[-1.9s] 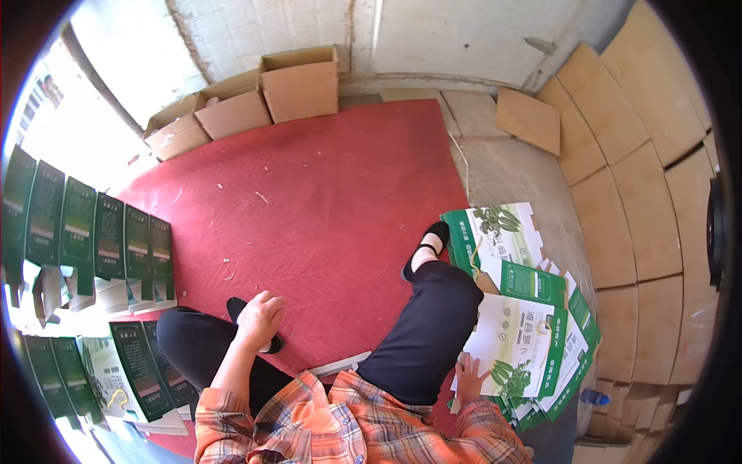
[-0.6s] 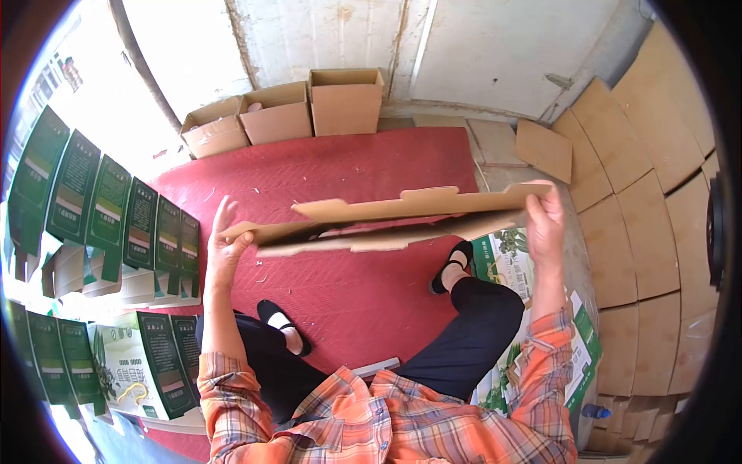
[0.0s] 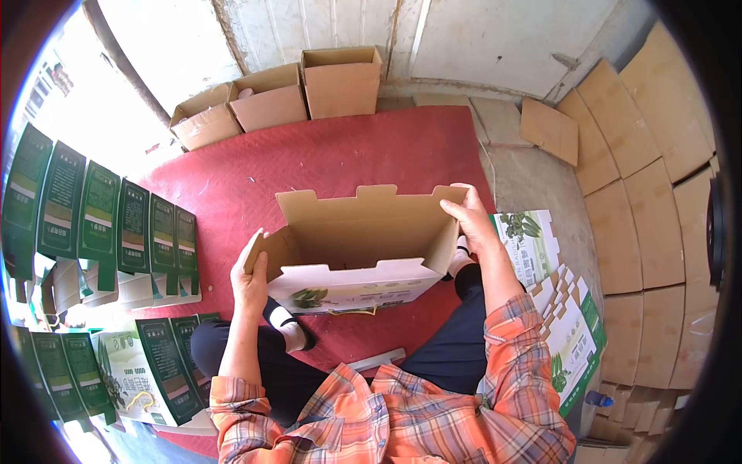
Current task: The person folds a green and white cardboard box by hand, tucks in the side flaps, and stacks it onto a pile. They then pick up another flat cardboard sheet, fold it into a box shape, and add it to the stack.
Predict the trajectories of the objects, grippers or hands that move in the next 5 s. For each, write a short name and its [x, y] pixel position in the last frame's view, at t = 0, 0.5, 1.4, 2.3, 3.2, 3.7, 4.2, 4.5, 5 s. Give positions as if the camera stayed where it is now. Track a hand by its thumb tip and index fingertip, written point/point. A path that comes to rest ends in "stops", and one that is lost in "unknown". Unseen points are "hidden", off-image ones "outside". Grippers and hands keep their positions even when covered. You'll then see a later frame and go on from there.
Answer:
green and white cardboard box: [362, 249] [354, 235] [355, 235] [359, 246] [352, 238] [353, 236] [354, 241] [354, 242] [356, 233]
left hand: [265, 250]/[264, 232] [262, 257]/[247, 226] [305, 248]/[282, 198] [298, 261]/[300, 246] [304, 284]/[292, 238] [322, 270]/[320, 239] [324, 272]/[325, 249] [325, 275]/[327, 253] [261, 232]/[249, 219]
right hand: [443, 195]/[449, 185] [441, 213]/[447, 170] [468, 226]/[451, 180] [460, 219]/[452, 193] [423, 241]/[419, 229] [403, 250]/[396, 220] [404, 258]/[396, 234] [407, 262]/[397, 240] [445, 197]/[444, 193]

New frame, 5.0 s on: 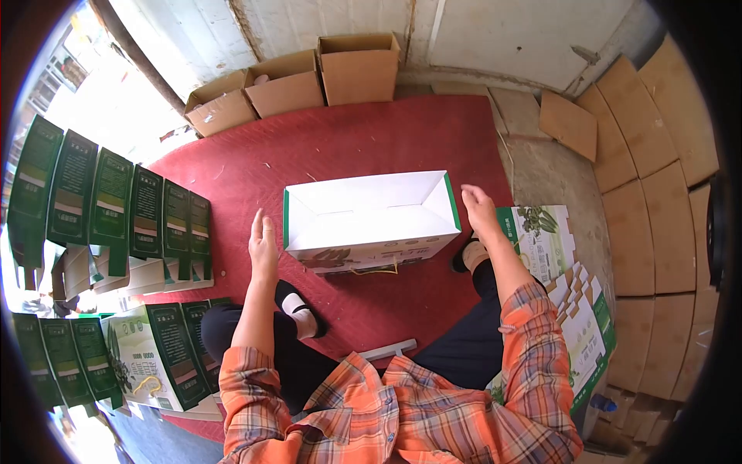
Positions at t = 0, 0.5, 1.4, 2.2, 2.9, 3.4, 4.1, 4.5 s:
green and white cardboard box: [371, 220] [372, 213] [369, 238] stops
left hand: [274, 217]/[262, 205] [268, 230]/[278, 218] [289, 248]/[288, 228] [317, 250]/[309, 236] [340, 277]/[340, 237] [340, 274]/[340, 241] [343, 277]/[345, 235] [343, 272]/[347, 234]
right hand: [463, 187]/[461, 183] [475, 195]/[467, 186] [445, 225]/[444, 213] [426, 217]/[424, 213] [416, 264]/[407, 224] [417, 259]/[406, 228] [419, 260]/[403, 220] [414, 261]/[401, 217]

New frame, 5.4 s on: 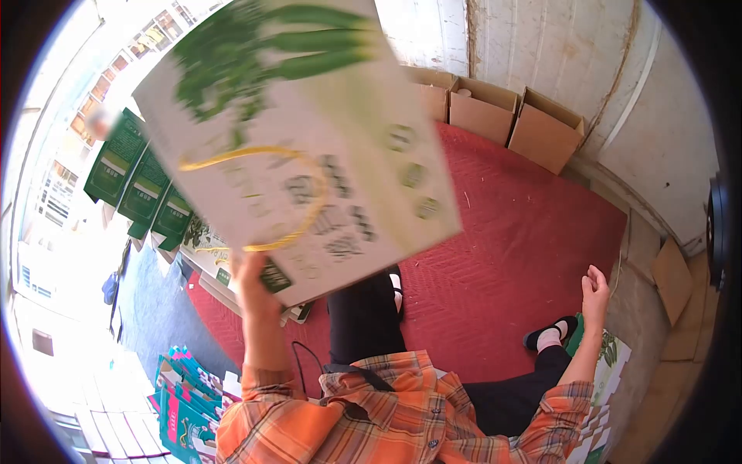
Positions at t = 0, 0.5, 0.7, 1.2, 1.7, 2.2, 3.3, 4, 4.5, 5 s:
green and white cardboard box: [301, 151] [211, 235] [212, 230] [210, 222] [237, 220] stops
green and white cardboard box: outside outside outside outside outside outside outside [573, 451] [620, 444] [630, 271]
left hand: [252, 246]/[249, 223] [175, 265]/[183, 254] [173, 251]/[184, 241] [169, 251]/[181, 250] [268, 215]/[257, 198] [453, 265]/[464, 254] [450, 267]/[456, 260] [452, 273]/[460, 266] [464, 269]/[472, 262] [468, 211]/[469, 190]
right hand: [586, 275]/[591, 263] [573, 287]/[578, 274] [569, 290]/[574, 277] [570, 291]/[575, 278] [582, 373]/[587, 369] [526, 445]/[524, 449] [525, 458]/[537, 455] [510, 456]/[528, 449] [600, 461]/[607, 456] [667, 345]/[677, 332]

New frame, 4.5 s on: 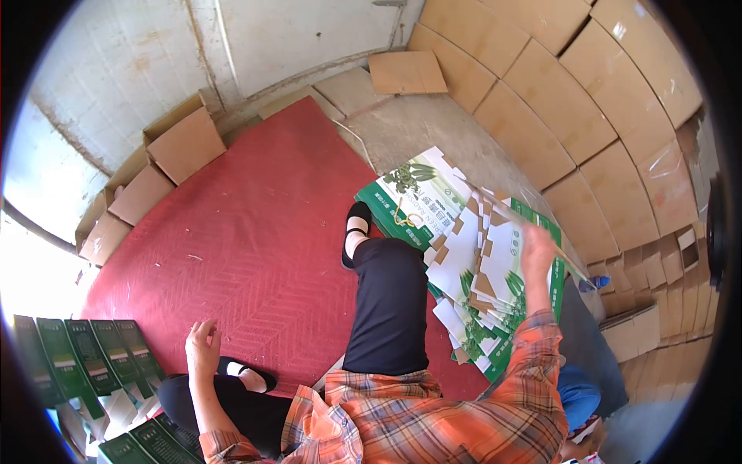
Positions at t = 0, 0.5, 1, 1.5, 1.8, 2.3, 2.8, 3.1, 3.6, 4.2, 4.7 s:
green and white cardboard box: [516, 220] [259, 180] [193, 295] [192, 294] [201, 296] [200, 293] [195, 295] [203, 290] stops
left hand: [217, 330]/[214, 318] [159, 309]/[147, 293] [143, 333]/[140, 322] [164, 348]/[156, 337] [179, 357]/[164, 339] [154, 348]/[130, 342] [152, 327]/[123, 323] [176, 316]/[132, 298] [198, 333]/[182, 322] [149, 354]/[133, 347] [183, 331]/[158, 322]
right hand: [527, 233]/[526, 224] [411, 137]/[408, 113] [288, 174]/[278, 160] [244, 195]/[286, 148] [252, 227]/[262, 173] [281, 239]/[261, 211] [281, 243]/[259, 212] [285, 242]/[271, 219] [278, 241]/[270, 221] [252, 265]/[255, 251] [240, 255]/[243, 243]

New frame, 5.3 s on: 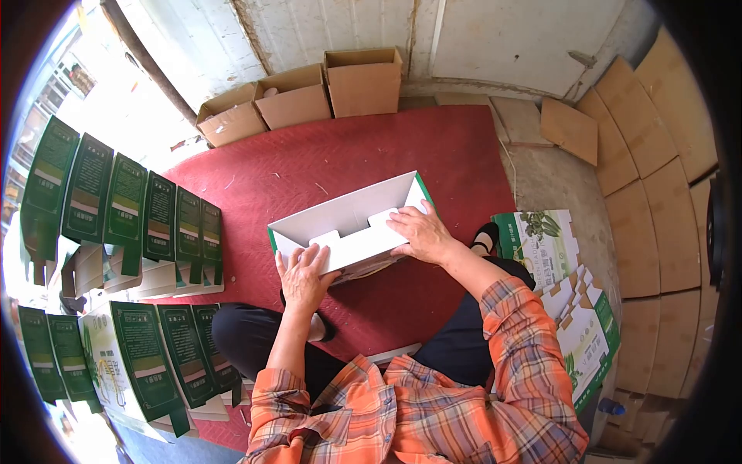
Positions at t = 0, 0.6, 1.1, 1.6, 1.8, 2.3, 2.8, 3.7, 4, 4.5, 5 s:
green and white cardboard box: [351, 229] [354, 228] [358, 205] [368, 242] [374, 243] [378, 240] [371, 237] stops
left hand: [336, 271]/[325, 246] [244, 227]/[249, 225] [234, 237]/[249, 221] [296, 252]/[301, 251] [299, 247]/[301, 240] [317, 247]/[313, 236] [324, 249]/[316, 240] [349, 276]/[346, 238] stops
right hand: [394, 249]/[390, 217] [436, 177]/[435, 178] [460, 182]/[448, 186] [444, 227]/[438, 225] [445, 230]/[441, 219] [434, 224]/[429, 215] [420, 219]/[424, 214] [426, 249]/[417, 226] [430, 249]/[418, 231] [428, 248]/[410, 223] [425, 251]/[407, 221]

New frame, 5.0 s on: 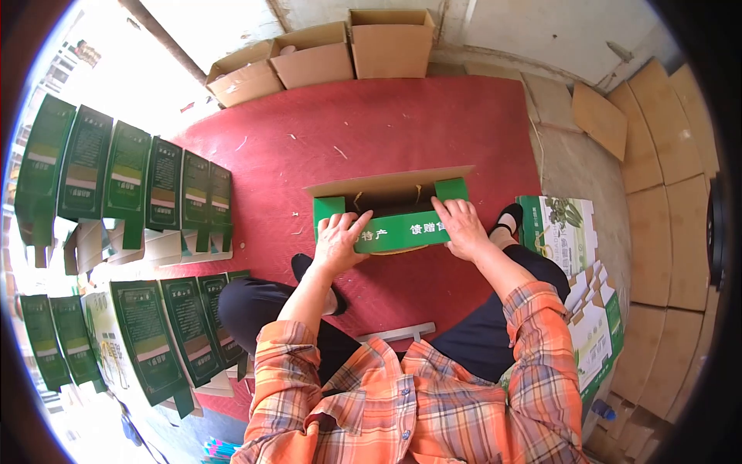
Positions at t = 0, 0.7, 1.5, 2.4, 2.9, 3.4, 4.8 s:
green and white cardboard box: [392, 212] [394, 211] [382, 195] [79, 366] [93, 356] hidden hidden
left hand: [368, 250]/[370, 209] [369, 254]/[372, 210] [375, 239]/[357, 195] [85, 427]/[80, 408] [102, 413]/[97, 390] [128, 407]/[104, 398] [366, 273]/[369, 263]
right hand: [452, 231]/[435, 196] [448, 234]/[432, 199] [480, 182]/[490, 144] [496, 178]/[497, 160] [491, 189]/[491, 171] [552, 226]/[557, 214] [560, 327]/[572, 320]

